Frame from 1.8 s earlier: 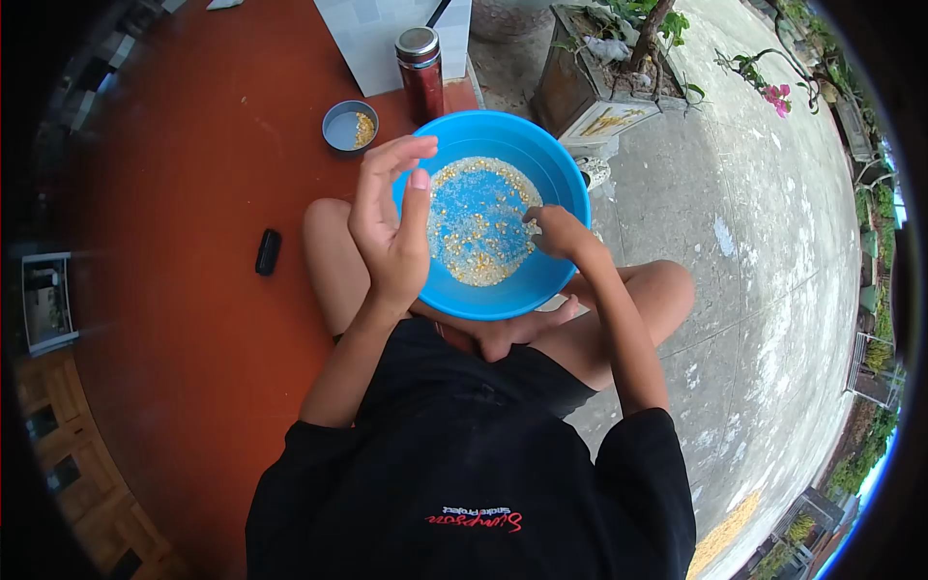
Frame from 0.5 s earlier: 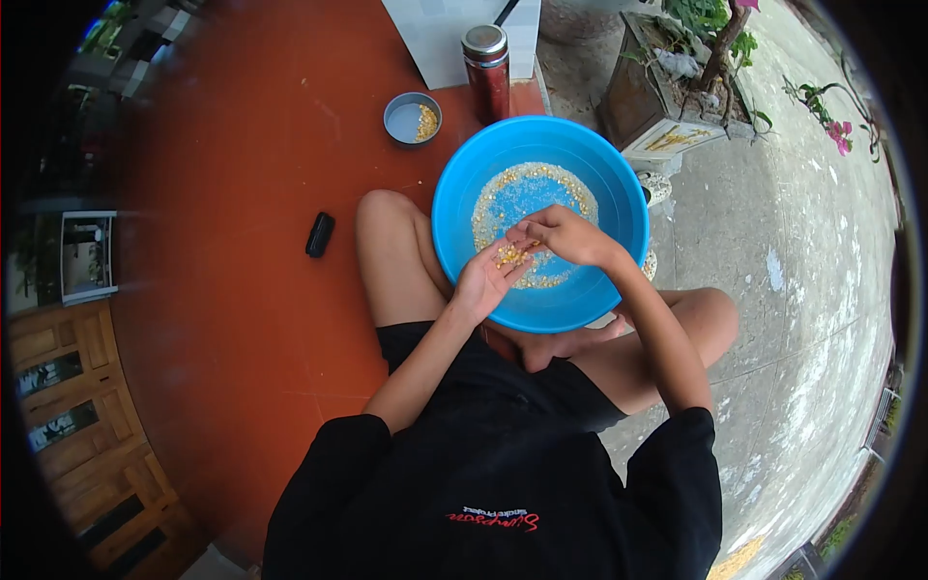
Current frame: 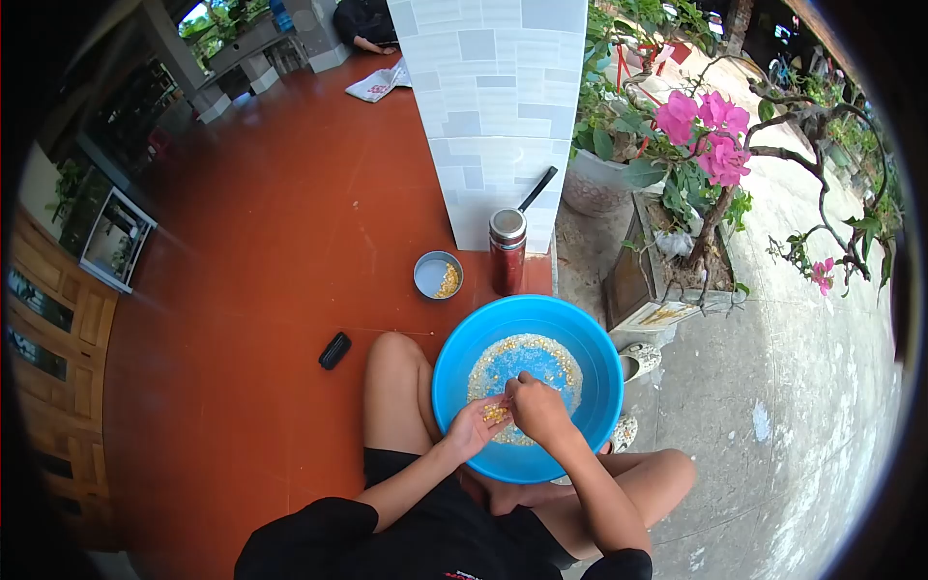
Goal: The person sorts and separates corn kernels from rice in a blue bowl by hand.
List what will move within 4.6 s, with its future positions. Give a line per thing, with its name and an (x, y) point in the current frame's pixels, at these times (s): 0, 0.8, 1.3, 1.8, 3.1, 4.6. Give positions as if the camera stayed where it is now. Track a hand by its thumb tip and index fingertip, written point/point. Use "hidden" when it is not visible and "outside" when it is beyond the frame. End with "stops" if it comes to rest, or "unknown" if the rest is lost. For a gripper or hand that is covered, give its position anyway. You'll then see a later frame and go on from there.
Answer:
handful of rice and corn: (494, 415) (502, 391) (507, 374) (511, 377) (504, 374) (495, 370)
left hand: (488, 399)/(503, 396) (473, 341)/(490, 334) (495, 364)/(512, 348) (500, 367)/(522, 353) (492, 361)/(514, 351) (483, 358)/(508, 345)
right hand: (515, 401)/(513, 396) (507, 368)/(510, 361) (551, 367)/(549, 357) (533, 376)/(532, 366) (523, 372)/(521, 366) (510, 375)/(512, 376)

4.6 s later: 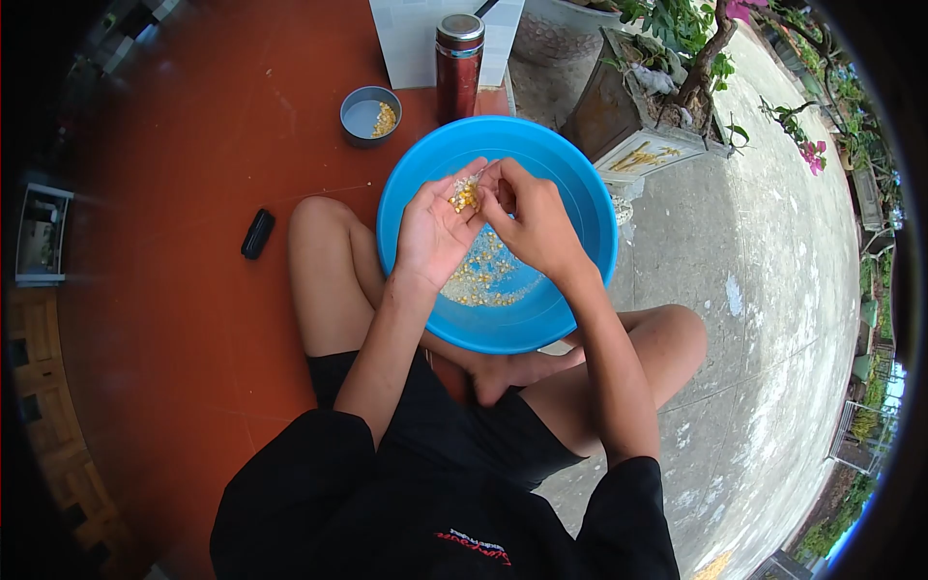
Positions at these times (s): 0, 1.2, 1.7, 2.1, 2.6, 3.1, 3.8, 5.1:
handful of rice and corn: (464, 194) (454, 196) (454, 200) (455, 205) (459, 201) (454, 189) (452, 190) (443, 176)
left hand: (447, 176)/(477, 162) (438, 174)/(473, 155) (436, 172)/(475, 157) (439, 173)/(477, 161) (435, 174)/(475, 162) (423, 171)/(465, 151) (418, 167)/(466, 152) (437, 186)/(445, 133)
right hand: (490, 191)/(492, 194) (463, 213)/(471, 195) (463, 212)/(459, 198) (465, 217)/(457, 202) (475, 206)/(472, 201) (476, 211)/(474, 198) (468, 204)/(464, 203) (476, 186)/(466, 203)

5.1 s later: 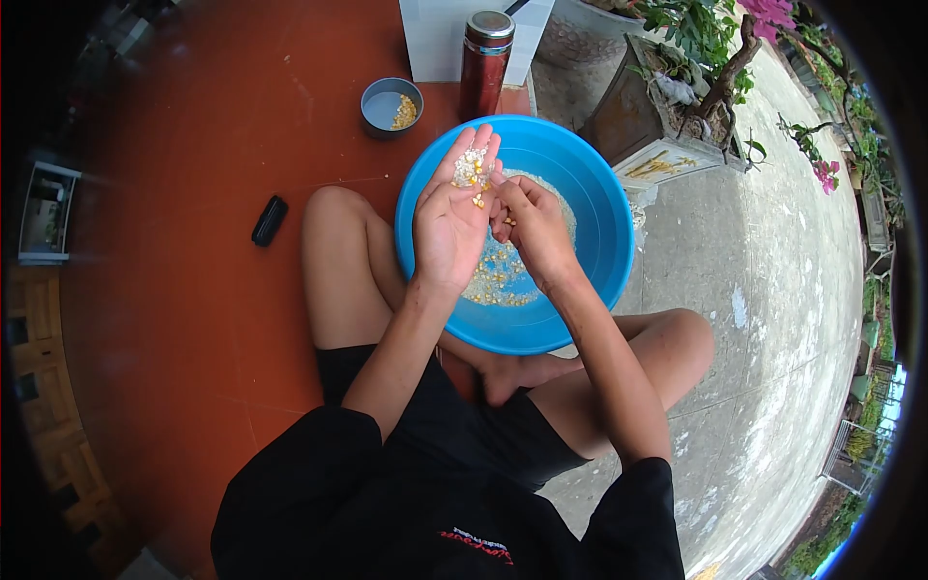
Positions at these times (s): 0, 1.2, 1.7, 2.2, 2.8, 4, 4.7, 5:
bunch of yellow corn kernels: (509, 220) (495, 228) (510, 220) (506, 219) (510, 223) hidden hidden (494, 233)
left hand: (465, 182)/(474, 129) (441, 164)/(467, 122) (441, 164)/(469, 122) (440, 167)/(468, 122) (444, 176)/(471, 121) (432, 169)/(466, 123) unknown
right hand: (502, 185)/(491, 201) (500, 191)/(480, 202) (479, 198)/(480, 205) (472, 200)/(483, 207) (483, 197)/(483, 209) (481, 199)/(474, 212) (492, 201)/(473, 205) (491, 198)/(475, 207)

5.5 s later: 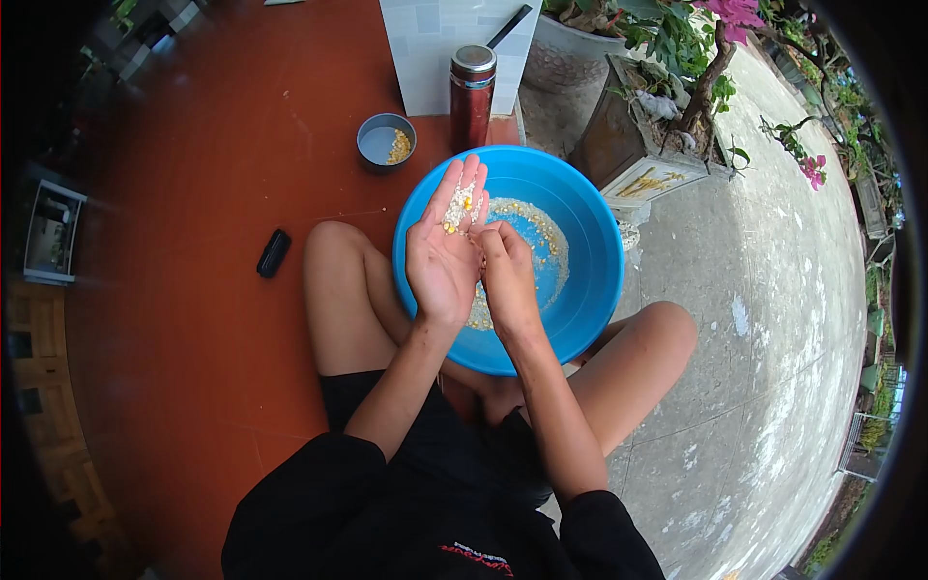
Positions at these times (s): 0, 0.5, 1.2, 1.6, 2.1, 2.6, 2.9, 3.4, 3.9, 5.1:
handful of rice and corn: (460, 209) (453, 206) (456, 209) (453, 210) (446, 207) (443, 206) (441, 206) (437, 207) (433, 207) (471, 232)
left hand: (429, 206)/(461, 161) (437, 214)/(450, 163) (452, 220)/(456, 163) (450, 229)/(452, 163) (405, 205)/(442, 160) (387, 204)/(436, 159) unknown
right hand: (477, 231)/(470, 244) (491, 229)/(473, 228) (492, 229)/(477, 231) (485, 229)/(473, 232) (439, 247)/(458, 244) (484, 232)/(461, 238) (458, 245)/(448, 242) (461, 246)/(453, 239) (482, 233)/(454, 236) (484, 231)/(493, 219)

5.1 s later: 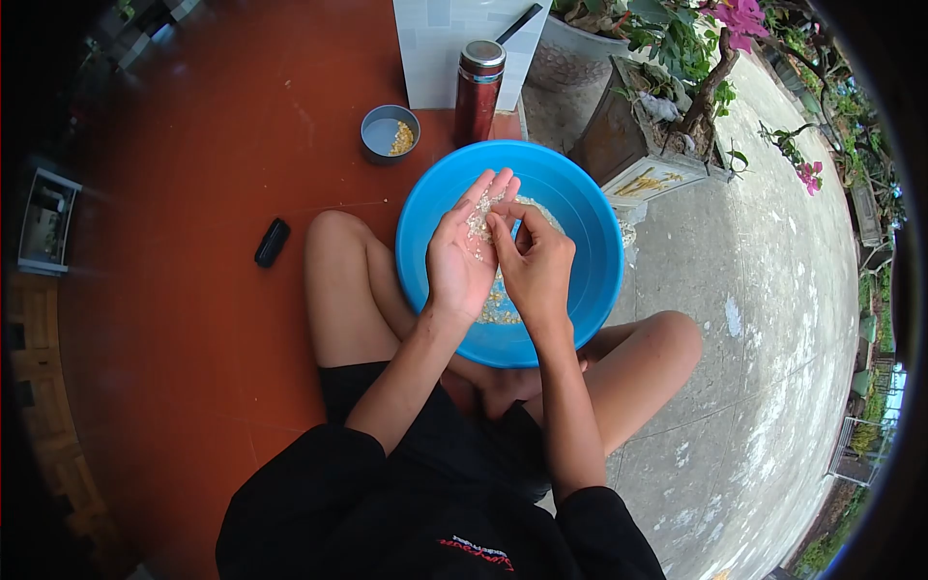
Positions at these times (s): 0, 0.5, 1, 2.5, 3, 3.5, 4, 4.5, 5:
handful of rice and corn: hidden hidden hidden hidden hidden hidden (507, 318) (489, 261) (508, 241)
left hand: (465, 199)/(494, 170) (466, 201)/(494, 172) (458, 199)/(488, 171) (441, 199)/(474, 163) (467, 252)/(462, 255) (472, 266)/(482, 261) (513, 328)/(513, 322) (484, 232)/(503, 240) (492, 203)/(530, 193)
right hand: (493, 221)/(502, 210) (498, 216)/(507, 214) (528, 204)/(505, 237) (487, 243)/(483, 228) (595, 207)/(590, 231) (639, 233)/(631, 244) (648, 234)/(640, 244) (581, 221)/(555, 213) (546, 228)/(534, 215)

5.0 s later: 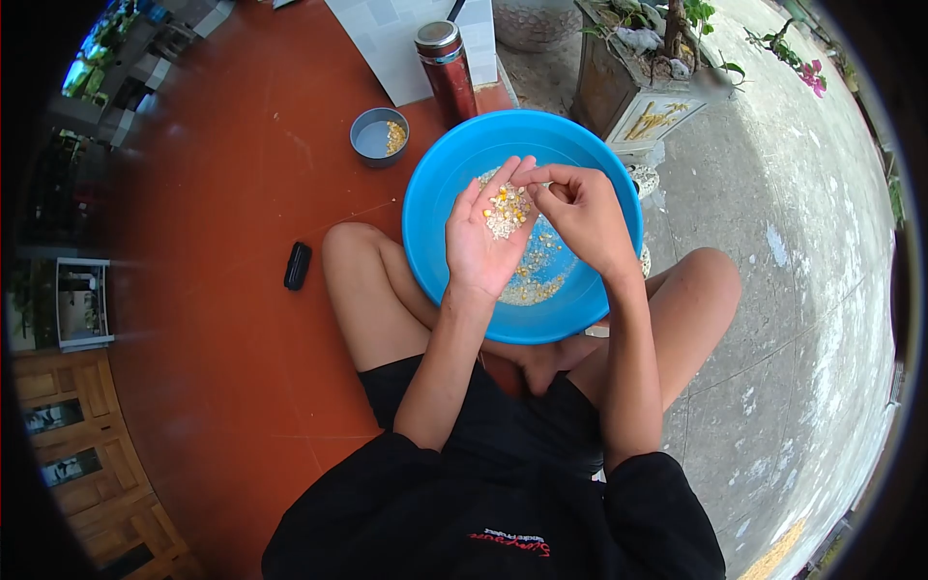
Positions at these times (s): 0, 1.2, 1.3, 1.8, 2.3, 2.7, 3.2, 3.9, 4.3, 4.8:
handful of rice and corn: (505, 212) (494, 210) (496, 211) (492, 210) (494, 212) (485, 214) (483, 215) (487, 212) (478, 216) (478, 216)
left hand: (476, 178)/(516, 158) (455, 170)/(512, 156) (457, 170)/(514, 157) (466, 171)/(513, 151) (467, 172)/(513, 155) (461, 173)/(506, 156) (462, 172)/(507, 157) (459, 172)/(510, 156) (449, 171)/(500, 151) (450, 171)/(499, 154)
right hand: (536, 189)/(522, 178) (522, 192)/(525, 188) (533, 177)/(531, 178) (562, 158)/(559, 163) (510, 175)/(502, 169) (493, 210)/(495, 188) (491, 209)/(492, 193) (536, 176)/(528, 188) (491, 218)/(481, 196) (483, 225)/(474, 201)

